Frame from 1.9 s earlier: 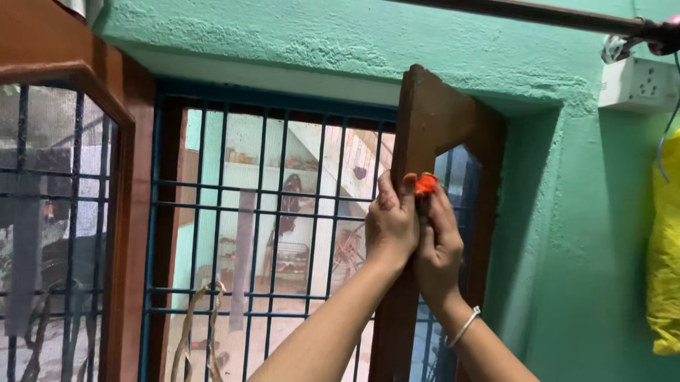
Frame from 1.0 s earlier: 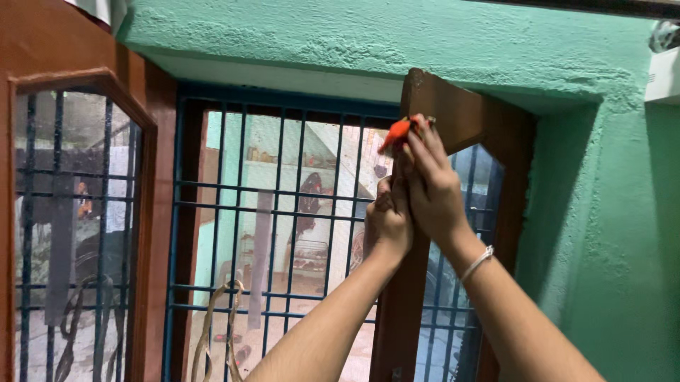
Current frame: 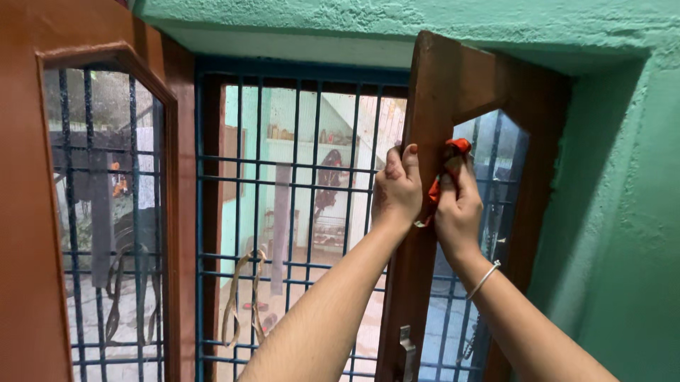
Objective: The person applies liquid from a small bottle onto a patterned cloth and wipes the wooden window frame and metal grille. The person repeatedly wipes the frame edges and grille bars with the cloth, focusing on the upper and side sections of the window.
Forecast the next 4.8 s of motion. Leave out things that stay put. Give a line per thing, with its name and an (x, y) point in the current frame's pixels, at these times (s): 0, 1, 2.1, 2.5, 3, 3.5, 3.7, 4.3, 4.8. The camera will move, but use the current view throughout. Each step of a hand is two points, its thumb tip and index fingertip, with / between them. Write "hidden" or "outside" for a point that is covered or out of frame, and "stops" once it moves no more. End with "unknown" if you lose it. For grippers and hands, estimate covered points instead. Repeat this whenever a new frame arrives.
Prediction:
orange patterned cloth: (450, 161) (445, 145) (465, 70) (473, 75) (506, 98) (489, 96) (393, 116) (400, 148) (442, 161)
brown wooden window shutter with glass pane: (476, 239) (461, 233) (445, 211) (448, 211) (443, 206) (444, 212) (446, 211) (447, 222) (457, 234)
left hand: (413, 147)/(406, 156) (396, 147)/(393, 159) (382, 152)/(382, 163) (376, 152)/(379, 160) (375, 146)/(379, 152) (377, 154)/(375, 161) (380, 151)/(380, 155) (388, 159)/(388, 171) (406, 159)/(399, 168)
right hand: (448, 178)/(450, 150) (443, 173)/(441, 159) (455, 98)/(457, 76) (475, 104)/(471, 77) (502, 128)/(505, 99) (484, 107)/(490, 96) (413, 141)/(404, 128) (402, 180)/(398, 154) (420, 181)/(436, 154)

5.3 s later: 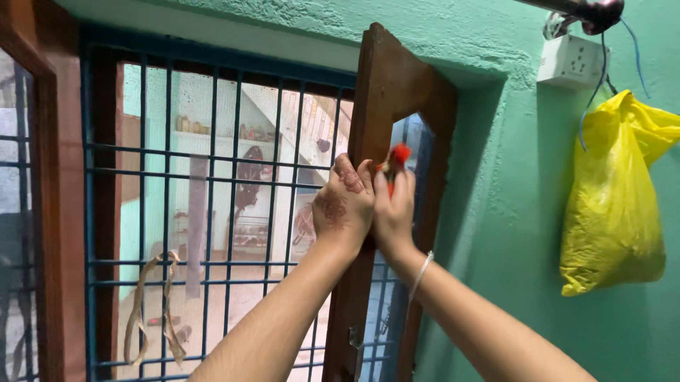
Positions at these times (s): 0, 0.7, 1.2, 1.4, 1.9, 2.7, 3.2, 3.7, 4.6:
orange patterned cloth: (396, 163) (468, 223) (515, 183) (468, 104) (478, 92) (519, 11) (539, 33) (552, 35) (514, 142)
brown wooden window shutter with glass pane: (389, 239) (446, 256) (456, 268) (456, 268) (460, 257) (467, 231) (464, 242) (458, 246) (449, 243)
left hand: (368, 162)/(350, 166) (469, 184)/(435, 168) (480, 181)/(465, 145) (432, 107)/(420, 91) (494, 129)/(482, 86) (520, 59)/(520, 24) (544, 75)/(542, 16) (543, 83)/(551, 23) (513, 186)/(520, 133)
right hand: (381, 176)/(384, 168) (476, 200)/(455, 203) (553, 145)/(564, 125) (522, 136)/(538, 118) (545, 115)/(509, 104) (539, 129)/(525, 105) (562, 128)/(540, 107) (587, 126)/(547, 112) (580, 140)/(544, 127)

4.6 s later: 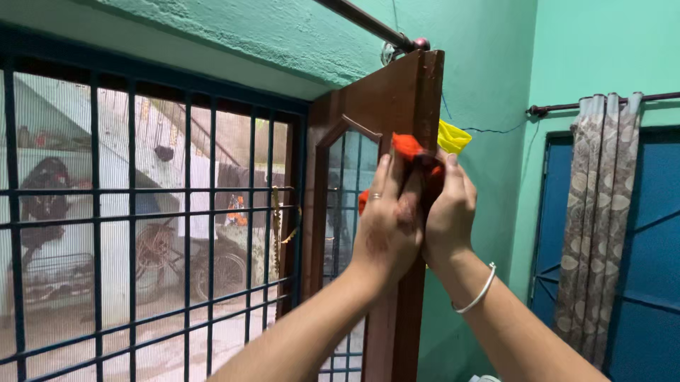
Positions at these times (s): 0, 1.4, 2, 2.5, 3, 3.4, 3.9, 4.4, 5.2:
orange patterned cloth: (414, 161) (406, 116) (375, 140) (355, 191) (347, 259) (392, 257) (405, 257) (401, 259) (384, 236)
brown wooden window shutter with glass pane: (367, 255) (373, 229) (351, 240) (325, 231) (325, 230) (353, 252) (360, 266) (357, 262) (351, 273)
left hand: (416, 197)/(420, 154) (376, 146)/(363, 111) (348, 153)/(341, 119) (321, 217)/(311, 185) (323, 262)/(315, 233) (365, 276)/(342, 240) (381, 293)/(354, 251) (379, 315)/(352, 266) (397, 339)/(365, 284)
right hand: (457, 159)/(427, 148) (401, 132)/(378, 129) (381, 152)/(358, 138) (358, 207)/(347, 180) (336, 268)/(340, 243) (373, 266)/(368, 257) (385, 263)/(384, 266) (380, 268)/(386, 262) (388, 249)/(391, 209)

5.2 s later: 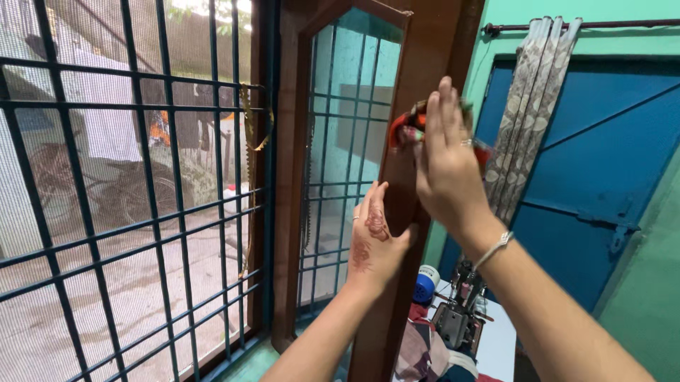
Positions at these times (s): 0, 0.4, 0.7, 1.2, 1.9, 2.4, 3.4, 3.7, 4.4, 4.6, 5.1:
orange patterned cloth: (421, 127) (421, 122) (418, 174) (397, 154) (395, 157) (392, 198) (387, 139) (343, 117) (285, 156) (274, 122) (247, 98)
brown wooden window shutter with glass pane: (356, 175) (354, 177) (353, 177) (355, 178) (360, 175) (365, 174) (360, 135) (345, 151) (305, 161) (298, 156) (292, 146)
left hand: (414, 229)/(383, 182) (417, 236)/(389, 186) (420, 252)/(382, 196) (420, 261)/(381, 211) (422, 257)/(384, 215) (422, 259)/(379, 216) (381, 174)/(335, 152) (336, 151)/(307, 151) (252, 151)/(237, 160) (238, 148)/(220, 158) (201, 152)/(187, 154)
right hand: (421, 143)/(436, 96) (422, 141)/(425, 95) (418, 196)/(408, 163) (409, 185)/(399, 173) (401, 192)/(391, 172) (405, 219)/(396, 205) (392, 172)/(386, 136) (347, 152)/(341, 117) (281, 193)/(285, 149) (277, 147)/(273, 106) (244, 140)/(247, 94)

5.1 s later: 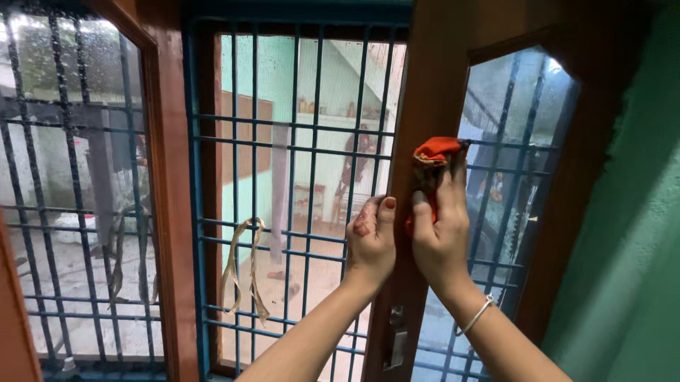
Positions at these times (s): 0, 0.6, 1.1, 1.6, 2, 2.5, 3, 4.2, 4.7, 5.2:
orange patterned cloth: (437, 161) (433, 137) (438, 146) (438, 138) (445, 181) (437, 186) (430, 168) (421, 91) (499, 128) (455, 138)
brown wooden window shutter with glass pane: (497, 218) (488, 207) (480, 202) (488, 209) (496, 214) (492, 206) (473, 205) (471, 212) (474, 201) (479, 193)
left hand: (390, 201)/(392, 200) (382, 194)/(384, 199) (378, 194)/(379, 197) (371, 196)/(373, 197) (375, 187)/(373, 198) (382, 157)/(372, 172) (376, 158)/(368, 179) (375, 160)/(368, 174) (388, 149)/(371, 125) (425, 118)/(418, 80)
right hand: (423, 198)/(439, 157) (422, 173)/(442, 129) (435, 178)/(451, 135) (441, 169)/(454, 135) (450, 215)/(448, 183) (448, 214)/(441, 190) (440, 195)/(432, 170) (408, 135)/(415, 96) (503, 162)/(501, 129) (477, 153)/(453, 135)

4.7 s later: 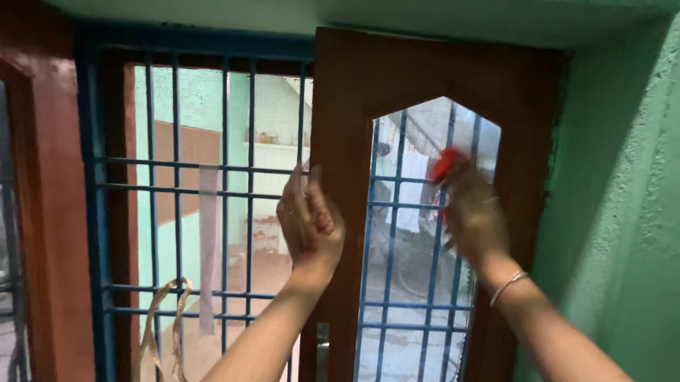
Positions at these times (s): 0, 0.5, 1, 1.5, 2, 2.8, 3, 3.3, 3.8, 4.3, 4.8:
orange patterned cloth: (447, 168) (404, 179) (405, 142) (420, 122) (384, 83) (415, 78) (526, 58) (509, 58) (502, 57) (492, 93) (476, 123)
brown wooden window shutter with glass pane: (427, 249) (432, 239) (430, 225) (429, 220) (417, 198) stops
left hand: (333, 193)/(312, 167) (372, 159)/(362, 120) (369, 155)/(361, 122) (365, 156)/(361, 121) (359, 133)/(357, 127) (362, 116)/(356, 92) (361, 118)/(355, 93) (361, 117)/(357, 89) (361, 116)/(357, 89) (357, 125)/(358, 95) (355, 157)/(354, 125)
right hand: (455, 203)/(449, 169) (427, 194)/(401, 176) (425, 167)/(403, 154) (438, 156)/(420, 140) (403, 129)/(401, 101) (414, 123)/(424, 95) (514, 92)/(523, 72) (494, 95)/(497, 68) (491, 98)/(498, 64) (484, 133)/(488, 106) (464, 145)/(463, 130)

